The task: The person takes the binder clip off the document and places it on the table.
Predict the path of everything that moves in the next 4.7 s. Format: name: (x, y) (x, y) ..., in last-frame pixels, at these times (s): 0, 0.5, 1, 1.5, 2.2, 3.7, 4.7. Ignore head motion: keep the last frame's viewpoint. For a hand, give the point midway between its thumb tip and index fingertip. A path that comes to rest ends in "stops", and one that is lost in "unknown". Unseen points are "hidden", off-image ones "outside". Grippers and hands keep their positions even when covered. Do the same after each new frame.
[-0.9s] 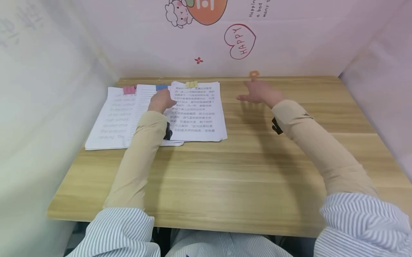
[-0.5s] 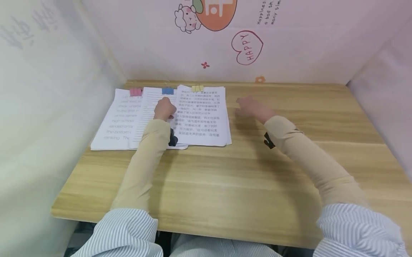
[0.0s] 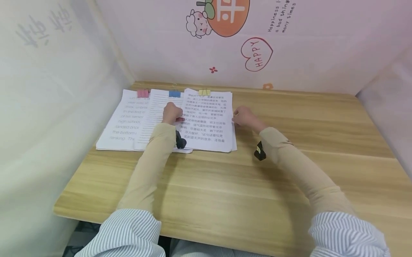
paper stack with Chinese text: (207, 119) (208, 119) (213, 123) (223, 130) (235, 133) (244, 148) (245, 149)
yellow binder clip: (204, 92) (205, 92) (214, 92) (226, 94) (236, 98) (239, 111) (238, 112)
left hand: (181, 112) (184, 113) (189, 115) (199, 120) (211, 126) (222, 122) (223, 121)
right hand: (238, 117) (237, 117) (243, 118) (254, 118) (268, 117) (275, 109) (245, 103)

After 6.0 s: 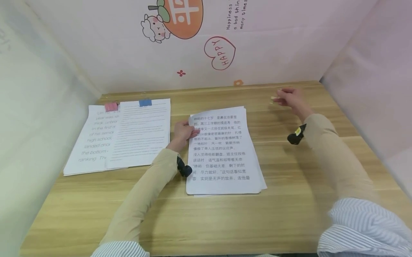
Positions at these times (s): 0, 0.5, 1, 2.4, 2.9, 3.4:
paper stack with Chinese text: (223, 148) (222, 149) (221, 150) (220, 152) (231, 149) (249, 147)
yellow binder clip: (274, 99) (291, 108) stops
left hand: (197, 124) (196, 124) (195, 124) (195, 125) (204, 123) (221, 121)
right hand: (282, 90) (299, 96) (296, 98) (298, 102) stops

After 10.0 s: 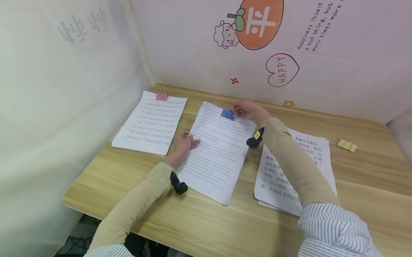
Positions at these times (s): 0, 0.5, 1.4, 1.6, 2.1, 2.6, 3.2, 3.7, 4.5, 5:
blue binder clip: (228, 114) (229, 114) (230, 112) (234, 110) (252, 109) (281, 114) (304, 123) (306, 127) stops
right hand: (234, 103) (235, 103) (237, 101) (241, 99) (261, 99) (291, 105) (311, 113) (313, 117) unknown

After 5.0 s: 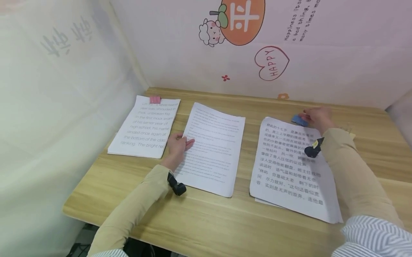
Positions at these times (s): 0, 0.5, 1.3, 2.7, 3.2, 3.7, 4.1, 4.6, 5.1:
paper stack with large English text: (145, 126) (145, 126) (148, 126) (148, 126) (150, 128) (151, 130) (153, 133) stops
left hand: (190, 136) (191, 138) (120, 128) (125, 128) (127, 131) (129, 133) stops
right hand: (307, 110) (307, 110) (306, 111) (309, 109) (308, 100) (289, 97) (249, 97) (212, 97) (190, 94)

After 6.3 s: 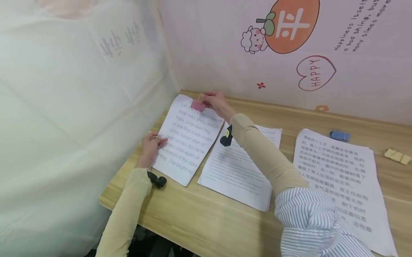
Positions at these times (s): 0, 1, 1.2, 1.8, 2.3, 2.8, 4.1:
pink binder clip: (198, 106) (199, 107) (199, 107) (215, 99) (255, 99) (286, 111) hidden
right hand: (206, 95) (205, 96) (206, 96) (221, 91) (264, 91) (295, 102) unknown

